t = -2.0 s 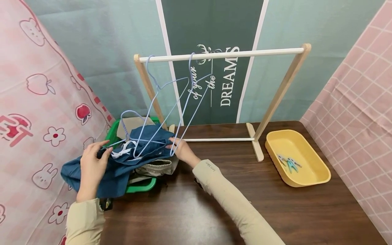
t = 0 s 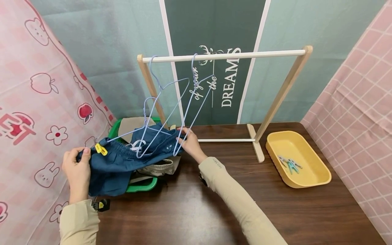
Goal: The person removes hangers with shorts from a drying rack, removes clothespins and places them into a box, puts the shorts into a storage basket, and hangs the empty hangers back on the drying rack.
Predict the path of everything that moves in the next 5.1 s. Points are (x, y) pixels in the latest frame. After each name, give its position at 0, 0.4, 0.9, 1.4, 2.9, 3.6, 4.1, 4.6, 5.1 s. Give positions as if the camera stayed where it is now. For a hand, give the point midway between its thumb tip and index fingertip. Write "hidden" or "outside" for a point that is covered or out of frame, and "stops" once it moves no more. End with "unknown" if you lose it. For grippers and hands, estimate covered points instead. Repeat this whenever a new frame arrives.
light blue wire hanger: (143, 135) (143, 135) (143, 135) (144, 135) (153, 137) (146, 135) (140, 134) stops
yellow clothespin: (101, 149) (101, 150) (102, 150) (102, 150) (108, 147) (112, 145) (123, 144) (144, 126) (243, 92)
left hand: (87, 151) (88, 150) (87, 150) (87, 150) (94, 146) (90, 149) (83, 156) stops
right hand: (180, 135) (174, 135) (153, 149) (130, 154) (113, 155) (120, 154) (126, 148) (149, 126) (248, 94)

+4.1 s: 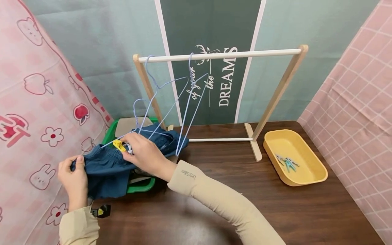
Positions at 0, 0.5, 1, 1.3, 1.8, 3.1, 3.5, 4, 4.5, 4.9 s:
yellow clothespin: (119, 145) (140, 126) (239, 91) (284, 110) (278, 145) (276, 153) stops
right hand: (123, 148) (145, 127) (245, 93) (289, 111) (286, 146) (287, 149) (272, 134) (212, 137) (173, 143) (172, 144)

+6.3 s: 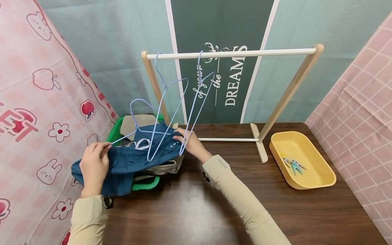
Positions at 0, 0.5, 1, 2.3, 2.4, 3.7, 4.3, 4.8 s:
dark blue shorts: (127, 159) (127, 157) (124, 157) (127, 158) (127, 158) (127, 164) (128, 165) (139, 158)
light blue wire hanger: (137, 138) (133, 137) (129, 136) (125, 136) (125, 136) (113, 139) (105, 140) (106, 127)
left hand: (108, 145) (103, 143) (98, 143) (98, 144) (96, 145) (86, 153) (82, 159) (102, 147)
right hand: (176, 137) (182, 132) (184, 129) (185, 133) (182, 135) (170, 145) (166, 149) (153, 155)

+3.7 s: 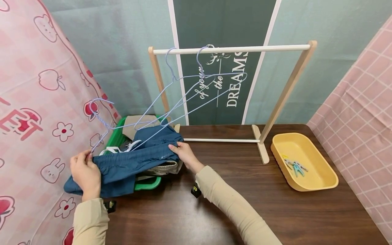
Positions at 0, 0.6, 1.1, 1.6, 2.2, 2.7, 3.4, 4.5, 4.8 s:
dark blue shorts: (129, 163) (130, 165) (141, 158) (146, 153) (147, 152) (145, 153) (144, 158) (136, 161) (136, 161)
light blue wire hanger: (115, 139) (108, 140) (109, 127) (120, 122) (118, 121) (112, 113) (83, 91) (122, 103) (146, 103)
left hand: (89, 153) (85, 158) (105, 146) (123, 140) (128, 136) (119, 132) (101, 122) (102, 128) (120, 127)
right hand: (172, 146) (168, 149) (155, 155) (146, 168) (151, 169) (152, 170) (152, 171) (192, 151) (239, 124)

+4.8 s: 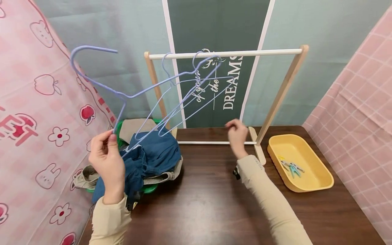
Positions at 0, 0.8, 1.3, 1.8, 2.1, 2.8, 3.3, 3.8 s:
light blue wire hanger: (141, 108) (196, 123) (204, 118) (215, 107) (215, 98) (213, 95) (212, 96) hidden
left hand: (115, 131) (171, 140) (184, 134) (194, 118) (197, 111) (201, 105) (201, 108) unknown
right hand: (234, 126) (290, 93) (285, 95) stops

